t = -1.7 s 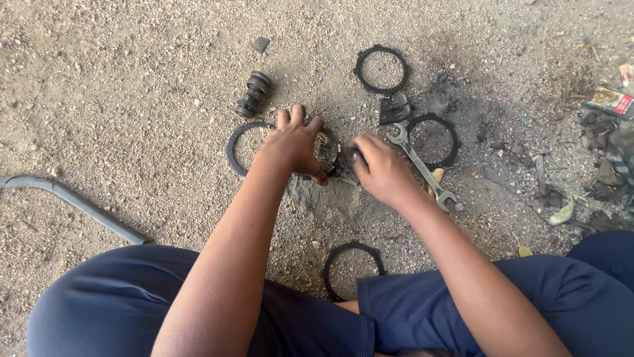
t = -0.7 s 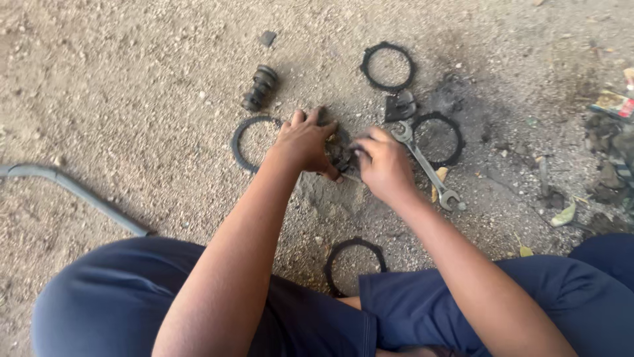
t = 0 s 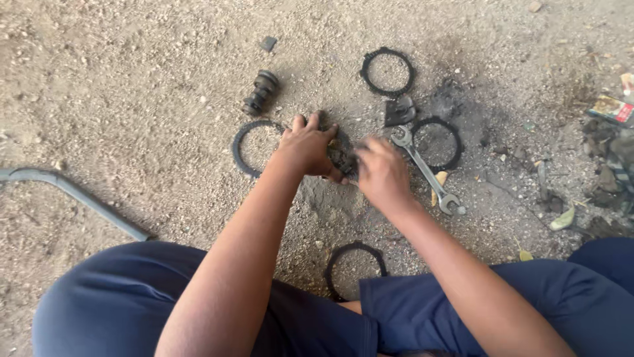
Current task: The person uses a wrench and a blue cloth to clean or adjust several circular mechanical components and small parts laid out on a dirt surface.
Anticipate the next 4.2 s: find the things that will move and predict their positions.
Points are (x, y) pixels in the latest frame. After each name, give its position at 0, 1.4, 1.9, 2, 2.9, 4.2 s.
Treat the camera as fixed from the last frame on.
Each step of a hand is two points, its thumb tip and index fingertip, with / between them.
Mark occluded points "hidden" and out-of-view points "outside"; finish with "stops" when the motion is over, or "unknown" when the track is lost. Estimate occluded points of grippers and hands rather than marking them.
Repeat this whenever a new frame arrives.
silver open-ended wrench: (428, 171) (428, 171) (428, 171) (428, 171) (427, 161) (386, 153)
dark tabbed clutch ring: (323, 151) (321, 150) (322, 149) (322, 148) (327, 137) (324, 152)
small black mechanical part: (346, 164) (348, 167) (346, 167) (347, 168) (342, 177) (342, 177)
left hand: (344, 188)/(337, 126) (339, 186)/(332, 128) (338, 185)/(334, 123) (340, 185)/(334, 122) (340, 171)/(342, 89) (342, 190)/(330, 121)
right hand: (362, 163)/(354, 153) (362, 164)/(356, 156) (357, 170)/(352, 160) (353, 169)/(348, 160) (436, 179)/(446, 175) (394, 163)/(403, 170)

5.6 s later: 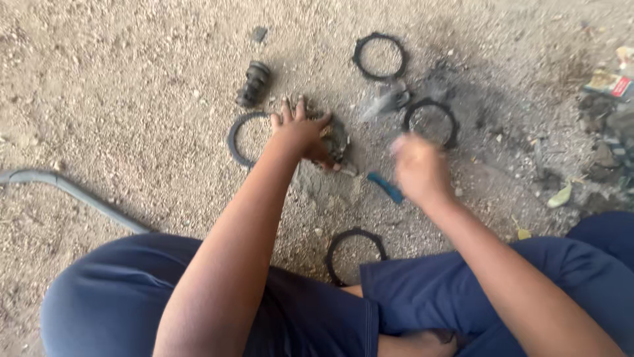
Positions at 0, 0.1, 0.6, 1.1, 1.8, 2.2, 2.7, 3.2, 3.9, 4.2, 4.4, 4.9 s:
silver open-ended wrench: (398, 134) (373, 163) (418, 98) (405, 105) (405, 124) (395, 124) (388, 127) (386, 130) (393, 133) (400, 111) (375, 141) (407, 113)
dark tabbed clutch ring: (321, 141) (319, 140) (319, 140) (320, 141) (322, 146) (328, 141) (327, 137) (326, 128) stops
left hand: (333, 173)/(331, 113) (335, 173)/(333, 114) (332, 174)/(331, 114) (332, 175)/(335, 112) (295, 132)/(290, 125) (320, 157)/(303, 112) (301, 120)/(299, 112) (335, 141)/(329, 108) (337, 151)/(315, 91) (336, 150)/(310, 91) (332, 151)/(309, 90) (334, 149)/(308, 86)
right hand: (401, 147)/(391, 148) (383, 169)/(389, 173) (416, 112)/(410, 124) (407, 117)/(403, 132) (408, 138)/(414, 144) (396, 136)/(399, 143) (392, 139)/(397, 149) (387, 140)/(396, 149) (390, 136)/(390, 155) (400, 115)/(400, 140) (383, 152)/(393, 163) (410, 132)/(411, 142)

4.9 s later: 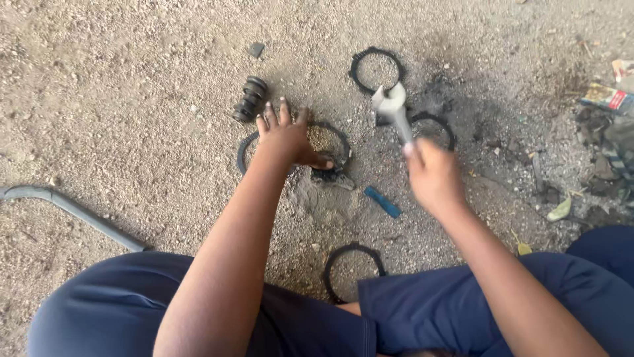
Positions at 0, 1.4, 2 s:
silver open-ended wrench: (404, 131) (370, 176) (382, 154)
right hand: (407, 150)/(409, 159) (375, 185)/(383, 189) (388, 165)/(386, 168)

